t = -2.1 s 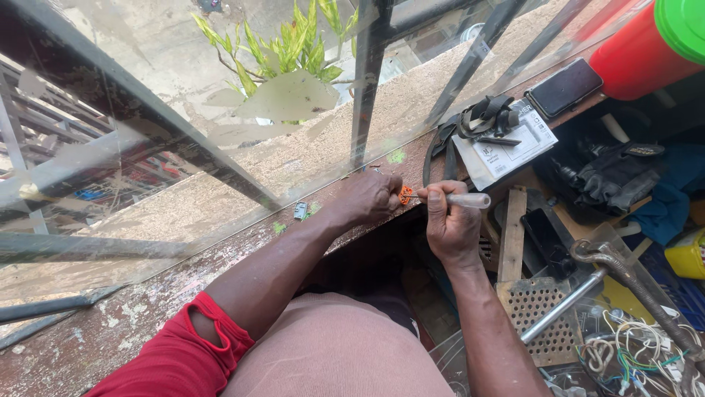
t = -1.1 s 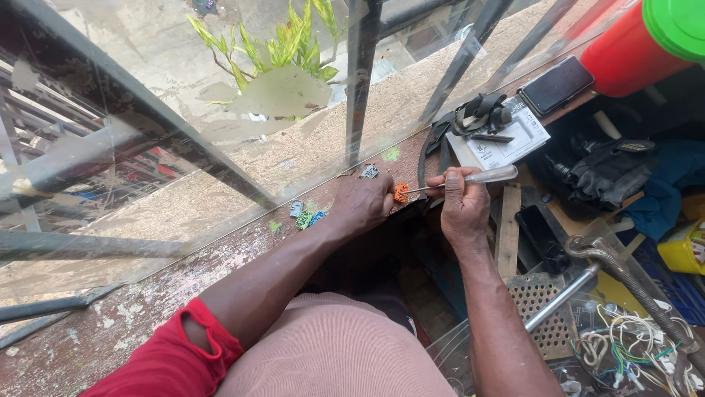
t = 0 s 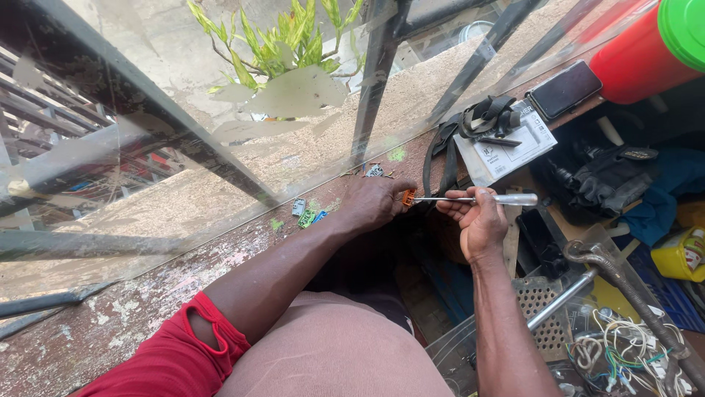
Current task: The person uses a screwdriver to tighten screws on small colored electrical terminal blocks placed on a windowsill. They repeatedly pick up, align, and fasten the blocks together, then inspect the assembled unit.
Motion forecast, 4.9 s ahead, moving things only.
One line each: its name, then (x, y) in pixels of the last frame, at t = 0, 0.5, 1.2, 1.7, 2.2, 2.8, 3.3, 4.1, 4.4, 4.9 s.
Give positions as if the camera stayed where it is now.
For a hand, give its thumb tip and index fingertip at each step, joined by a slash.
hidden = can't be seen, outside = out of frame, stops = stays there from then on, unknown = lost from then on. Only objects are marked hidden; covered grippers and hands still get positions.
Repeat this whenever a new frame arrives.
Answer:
clear-handled screwdriver: (479, 200) (482, 197) (431, 223) (440, 208) (457, 220) (389, 231) (373, 248) (356, 253) (351, 258) (344, 267)
orange terminal block: (408, 198) (405, 189) (391, 180) (392, 181) (397, 175) (396, 163) (387, 181) (390, 194) (385, 197) (383, 200)
left hand: (404, 206)/(414, 187) (404, 203)/(410, 182) (391, 191)/(399, 171) (389, 193)/(399, 174) (396, 187)/(405, 165) (389, 170)/(402, 161) (382, 186)/(404, 173) (373, 188)/(401, 196) (374, 191)/(390, 212) (376, 195)/(392, 210)
right hand: (485, 189)/(470, 189) (484, 186)/(468, 187) (413, 202)/(410, 196) (424, 188)/(415, 190) (448, 205)/(432, 198) (398, 242)/(388, 200) (379, 231)/(372, 219) (414, 216)/(417, 225) (394, 204)/(397, 197) (390, 203)/(397, 203)

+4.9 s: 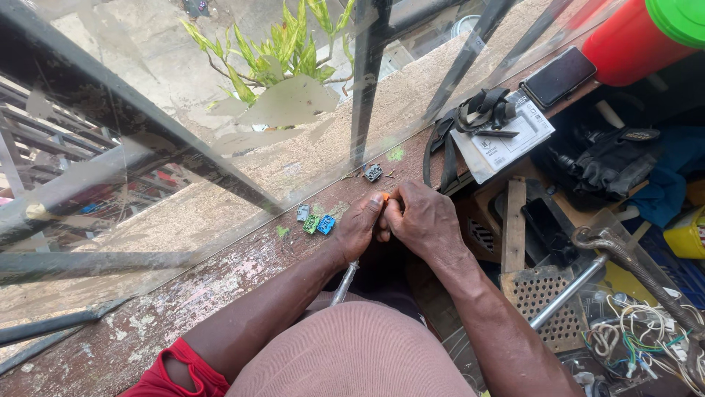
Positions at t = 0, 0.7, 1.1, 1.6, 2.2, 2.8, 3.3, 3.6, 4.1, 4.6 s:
clear-handled screwdriver: (352, 267) (350, 256) (341, 250) (372, 238) (404, 204) (391, 176) stops
orange terminal block: (386, 198) (378, 192) (375, 190) (375, 172) (357, 189) (346, 193) (357, 198) (382, 199) (370, 210) (373, 210)
blue terminal block: (326, 225) (326, 225) (326, 225) (326, 225) hidden hidden hidden hidden (326, 224) (338, 213)
left hand: (378, 195)/(395, 208) (365, 191)/(386, 196) (358, 185)/(387, 188) (365, 172)/(382, 169) (344, 180)/(373, 184) (330, 182)/(365, 184) (342, 193)/(367, 179) (352, 205)/(362, 188) (321, 230)/(314, 209) (341, 228)/(331, 207)
right hand: (392, 201)/(399, 200) (408, 201)/(414, 200) (403, 176)/(409, 174) (370, 224)/(359, 224) (405, 189)/(403, 191) (408, 169)/(415, 164) (362, 208)/(364, 185) (381, 206)/(385, 196) (372, 214)/(379, 200) (382, 220)/(371, 195)

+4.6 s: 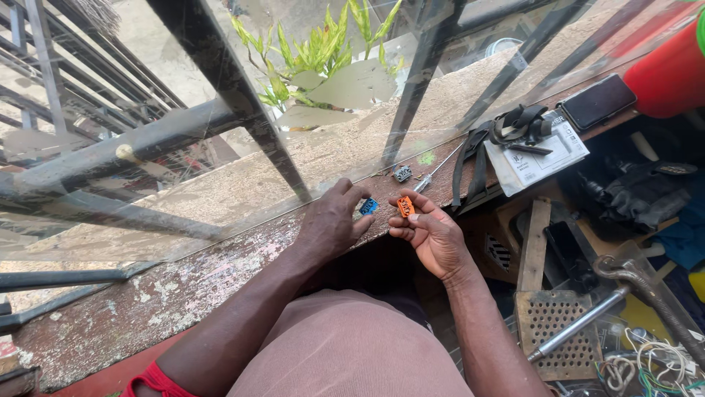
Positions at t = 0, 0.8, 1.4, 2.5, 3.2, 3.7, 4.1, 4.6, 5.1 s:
orange terminal block: (405, 206) (407, 208) (405, 207) (415, 197) (410, 197) (410, 203) (415, 201) (418, 199) (424, 202)
blue terminal block: (368, 206) (396, 200) (394, 201) (395, 193) (400, 195) (404, 197) (408, 195) (412, 193) (414, 198)
left hand: (371, 220)/(364, 198) (387, 198)/(400, 192) (386, 197)/(400, 191) (383, 189)/(399, 185) (390, 195)/(406, 187) (393, 200)/(412, 185) (395, 198)/(415, 182) (400, 201)/(416, 184) (404, 204)/(419, 189)
right hand: (414, 216)/(404, 191) (393, 221)/(406, 190) (391, 223)/(404, 187) (419, 209)/(419, 188) (409, 213)/(415, 188) (404, 221)/(416, 199) (409, 217)/(423, 197) (415, 218)/(430, 189) (422, 220)/(428, 192)

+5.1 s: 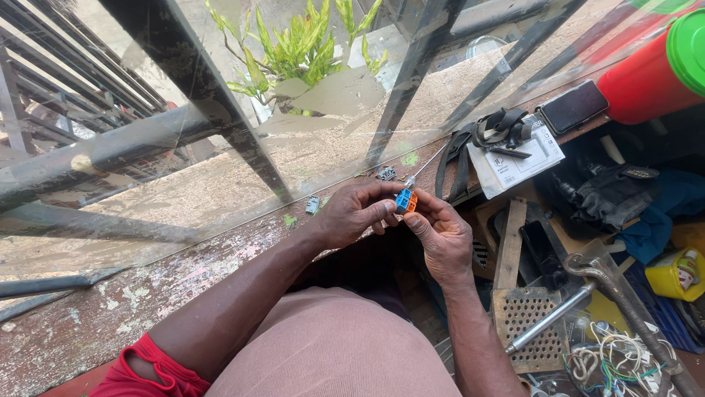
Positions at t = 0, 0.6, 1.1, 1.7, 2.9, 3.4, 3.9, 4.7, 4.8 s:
blue terminal block: (403, 198) (405, 203) (396, 207) (401, 206) (404, 208) (405, 211) (411, 210) (418, 211) (420, 210)
left hand: (393, 205)/(407, 190) (400, 208)/(399, 203) (394, 220)/(395, 180) (402, 217)/(402, 193) (407, 219)/(414, 200) (406, 223)/(410, 199) (408, 220)/(414, 193) (420, 225)/(418, 190) (420, 226)/(419, 194)
right hand: (411, 220)/(416, 192) (415, 217)/(411, 196) (409, 215)/(406, 196) (411, 216)/(413, 191) (405, 223)/(418, 194) (410, 218)/(412, 199) (417, 218)/(419, 194) (432, 216)/(424, 196) (434, 218)/(425, 197)

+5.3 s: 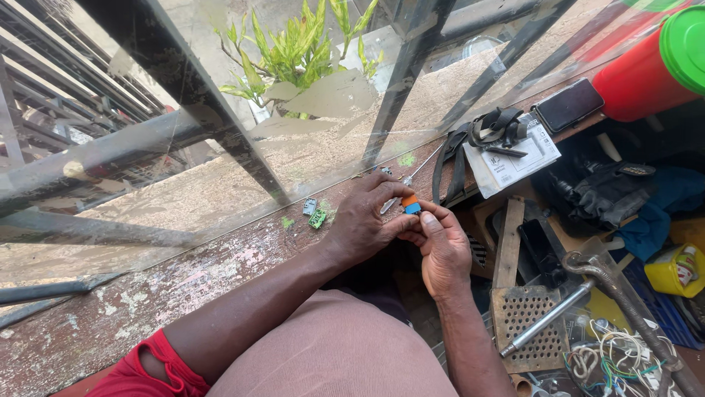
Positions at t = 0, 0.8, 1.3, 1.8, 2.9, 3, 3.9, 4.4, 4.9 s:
orange terminal block: (409, 200) (409, 202) (420, 208) (426, 211) (424, 208) (423, 208) (426, 208) (418, 208) (420, 206)
blue terminal block: (412, 208) (413, 214) (426, 218) (431, 225) (432, 218) (432, 218) (432, 217) (424, 216) (417, 214)
left hand: (413, 221)/(406, 193) (400, 207)/(410, 196) (412, 220)/(418, 204) (415, 224)/(420, 207) (413, 223)/(415, 207) (414, 222)/(415, 207) (416, 224)/(417, 214) (421, 236)/(410, 207) (414, 225)/(420, 198)
right hand: (430, 216)/(421, 204) (434, 211)/(417, 206) (444, 216)/(425, 203) (451, 225)/(432, 207) (450, 221)/(436, 206) (450, 222)/(434, 206) (447, 219)/(436, 205) (436, 221)/(437, 209) (420, 225)/(432, 202)

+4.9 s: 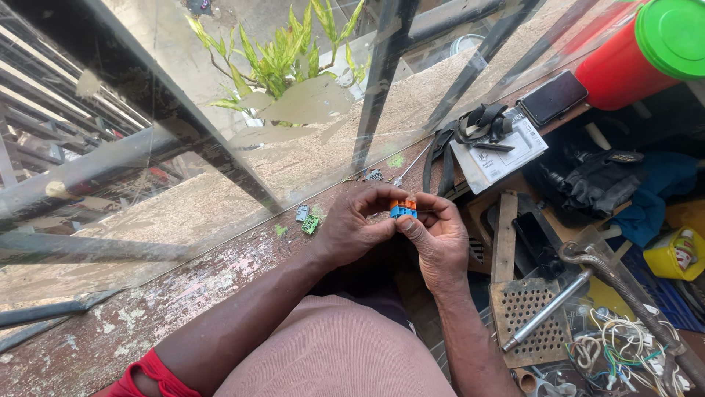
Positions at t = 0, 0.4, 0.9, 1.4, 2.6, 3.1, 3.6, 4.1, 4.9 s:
orange terminal block: (405, 204) (403, 206) (401, 206) (399, 206) (397, 217) (378, 219) (375, 221) hidden hidden
blue terminal block: (403, 213) (400, 213) (398, 215) (398, 216) (393, 224) (377, 209) (373, 213) (368, 214) (367, 215)
left hand: (400, 224)/(405, 196) (396, 225)/(400, 201) (395, 224)/(397, 198) (391, 228)/(396, 189) (384, 231)/(390, 211) (377, 216)/(378, 198) (368, 224)/(369, 209) (365, 226)/(365, 205) (365, 224)/(360, 209)
right hand: (407, 224)/(418, 200) (404, 226)/(409, 203) (398, 225)/(406, 204) (398, 225)/(402, 199) (399, 236)/(403, 218) (388, 213)/(387, 209) (384, 206)/(380, 211) (374, 214)/(375, 210) (396, 177)/(395, 190)

